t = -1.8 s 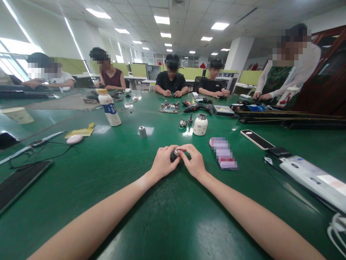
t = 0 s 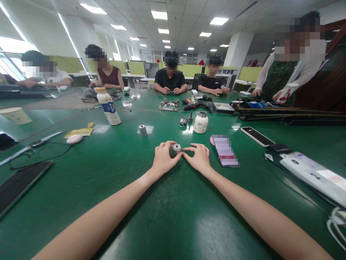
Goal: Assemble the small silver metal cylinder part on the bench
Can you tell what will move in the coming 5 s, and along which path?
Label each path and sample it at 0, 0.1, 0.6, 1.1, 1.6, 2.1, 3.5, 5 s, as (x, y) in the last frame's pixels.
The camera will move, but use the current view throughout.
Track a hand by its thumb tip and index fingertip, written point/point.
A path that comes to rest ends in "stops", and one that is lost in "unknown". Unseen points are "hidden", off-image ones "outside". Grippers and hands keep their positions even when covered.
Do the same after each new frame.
right hand: (182, 152)/(183, 151) (182, 150)/(183, 150) (183, 147)/(178, 145) (183, 149)/(179, 147) (182, 149)/(180, 147) (186, 150)/(186, 151) (182, 148)/(179, 146) (185, 151)/(186, 151)

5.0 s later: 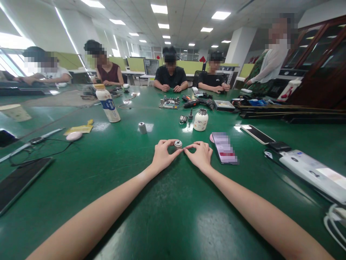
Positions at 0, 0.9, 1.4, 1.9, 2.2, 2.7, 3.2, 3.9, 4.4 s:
right hand: (184, 148)/(186, 149) (183, 144)/(179, 143) (183, 144)/(180, 143) (186, 142)/(185, 142) (183, 147)/(184, 148) (186, 141)/(183, 139) (183, 144)/(179, 143) (182, 144)/(180, 144) (186, 143)/(185, 144)

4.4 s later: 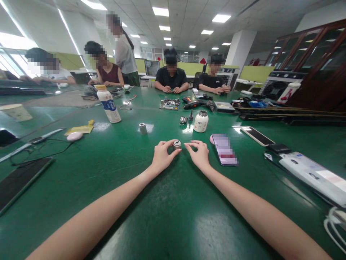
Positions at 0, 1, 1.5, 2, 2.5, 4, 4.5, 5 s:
left hand: (180, 150)/(179, 141) (183, 154)/(183, 144) (183, 153)/(183, 145) (180, 147)/(181, 144) (176, 143)/(177, 143) stops
right hand: (186, 144)/(185, 145) (183, 145)/(179, 143) (184, 144)/(184, 144) (176, 155)/(177, 147) (176, 156)/(178, 150) (175, 156)/(175, 149) stops

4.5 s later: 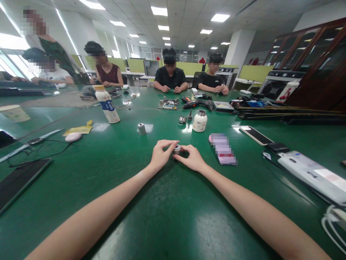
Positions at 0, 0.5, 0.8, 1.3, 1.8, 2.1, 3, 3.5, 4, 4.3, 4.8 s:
left hand: (176, 143)/(178, 142) (176, 143)/(179, 144) (176, 144)/(178, 145) (174, 143)/(178, 144) (178, 146)/(179, 145) (176, 143)/(176, 143) (178, 143)/(179, 143) (179, 144)/(180, 144) (178, 145)/(180, 144) (178, 144)/(179, 144) (170, 145)/(170, 146)

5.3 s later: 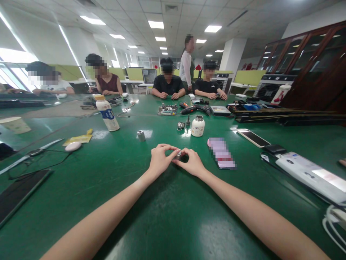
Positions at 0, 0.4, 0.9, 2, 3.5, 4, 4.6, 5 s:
left hand: (178, 151)/(178, 151) (178, 150)/(176, 146) (170, 154)/(168, 153) (175, 145)/(172, 143) (178, 151)/(175, 149) (178, 150)/(175, 144) (170, 147)/(168, 144) (177, 150)/(177, 150)

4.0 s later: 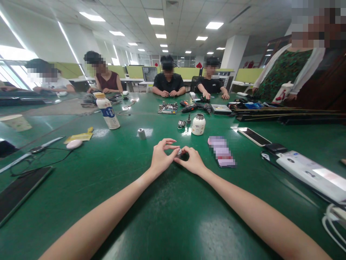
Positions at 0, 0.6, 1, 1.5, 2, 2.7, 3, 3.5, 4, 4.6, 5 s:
left hand: (178, 148)/(175, 142) (170, 146)/(168, 142) (178, 149)/(177, 148) (177, 149)/(176, 145) (169, 145)/(167, 144) (175, 148)/(173, 147) (177, 148)/(173, 146) (179, 149)/(175, 146) (178, 149)/(174, 141) (169, 149)/(167, 146) (177, 148)/(173, 144)

